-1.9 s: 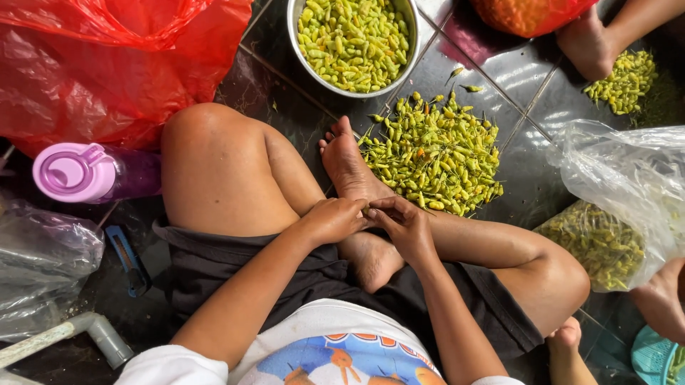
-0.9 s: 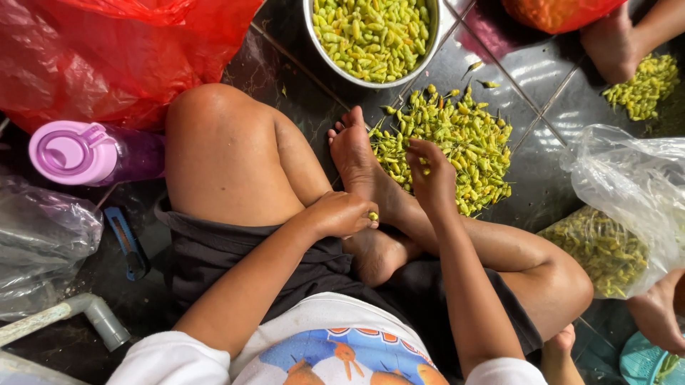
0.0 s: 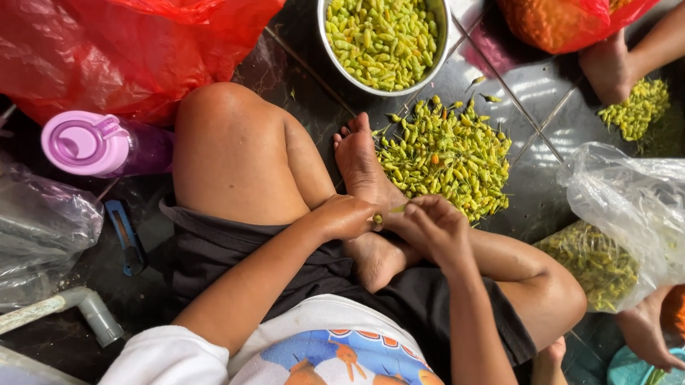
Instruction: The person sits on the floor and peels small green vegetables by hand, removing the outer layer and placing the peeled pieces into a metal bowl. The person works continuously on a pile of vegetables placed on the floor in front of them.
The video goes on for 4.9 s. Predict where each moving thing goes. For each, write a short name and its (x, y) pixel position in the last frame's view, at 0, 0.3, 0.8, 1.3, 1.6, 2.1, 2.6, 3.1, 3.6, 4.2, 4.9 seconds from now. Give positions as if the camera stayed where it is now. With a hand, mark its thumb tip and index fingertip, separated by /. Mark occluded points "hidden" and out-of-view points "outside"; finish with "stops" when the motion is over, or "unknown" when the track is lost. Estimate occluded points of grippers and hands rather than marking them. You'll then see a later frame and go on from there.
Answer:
small green chili pepper: (399, 210) (373, 221) (375, 223) (381, 221) (380, 216) (381, 211) hidden hidden hidden hidden hidden
small green chili pepper: hidden hidden hidden hidden hidden (435, 168) (376, 213) (374, 216) (375, 220) (373, 222) hidden
small orange chili pepper: (435, 159) (435, 159) (435, 159) (435, 159) (435, 159) (435, 159) (435, 159) (435, 159) (435, 159) (433, 160) (378, 222)
left hand: (378, 225)/(378, 222) (373, 227)/(366, 229) (369, 226)/(365, 229) (379, 227)/(368, 228) (384, 224)/(374, 219) (384, 222)/(373, 215) (368, 224)/(366, 218) (366, 221)/(359, 226) (367, 226)/(362, 236) stops
right hand: (406, 206)/(409, 198) (378, 224)/(382, 215) (370, 223)/(373, 216) (406, 193)/(410, 178) (405, 141)/(405, 134) (408, 161)/(412, 156) (380, 224)/(380, 219) (373, 222)/(378, 217) (370, 227)/(377, 222) (431, 171)/(436, 163) (388, 222)/(384, 213)

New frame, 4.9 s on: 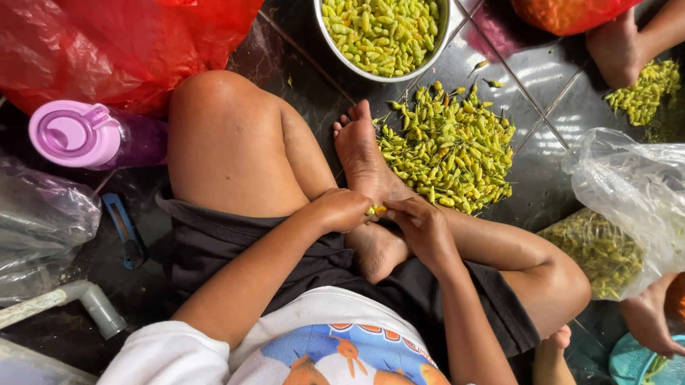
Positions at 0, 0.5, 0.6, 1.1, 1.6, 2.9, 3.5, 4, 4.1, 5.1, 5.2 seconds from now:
small orange chili pepper: (378, 211) (370, 217) (370, 215) (364, 220) (364, 221) hidden hidden hidden (411, 51) (398, 3) (398, 3)
left hand: (374, 218)/(362, 223) (367, 220)/(360, 227) (369, 219)/(360, 228) (359, 229)/(361, 232) (351, 234)/(353, 234) (375, 217)/(374, 193) (355, 139)/(376, 135) (345, 129)/(368, 130) (346, 127)/(366, 132) (365, 149)/(374, 138) (374, 158)/(378, 143)
right hand: (388, 211)/(384, 202) (380, 222)/(377, 212) (379, 222)/(377, 209) (375, 222)/(373, 219) (369, 226)/(368, 225) (381, 175)/(359, 182) (351, 167)/(350, 160) (368, 120)/(373, 108) (400, 68)/(409, 54) (414, 123)/(417, 117) (413, 138)/(417, 135)

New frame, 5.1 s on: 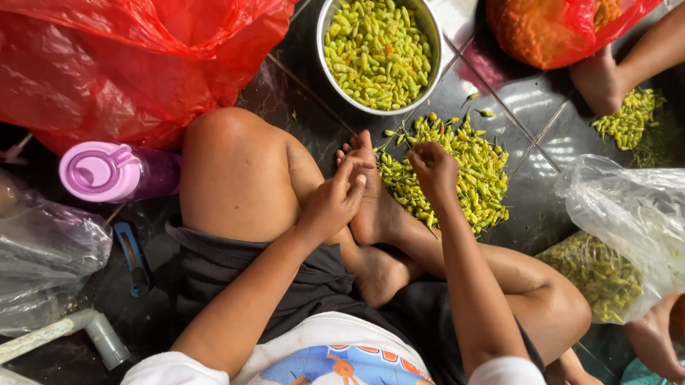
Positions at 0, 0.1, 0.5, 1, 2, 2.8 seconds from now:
small green chili pepper: hidden (416, 167) (389, 207) (390, 212) (386, 198) (381, 198)
left hand: (365, 179)/(373, 168) (374, 187)/(377, 173) (389, 215)/(383, 202) (389, 217)/(383, 209) (388, 203)/(386, 198) (379, 203)/(376, 196)
right hand: (410, 152)/(414, 147) (409, 167)/(414, 164) (395, 209)/(397, 205) (399, 219)/(400, 214) (405, 154)/(403, 145) (401, 205)/(399, 193)

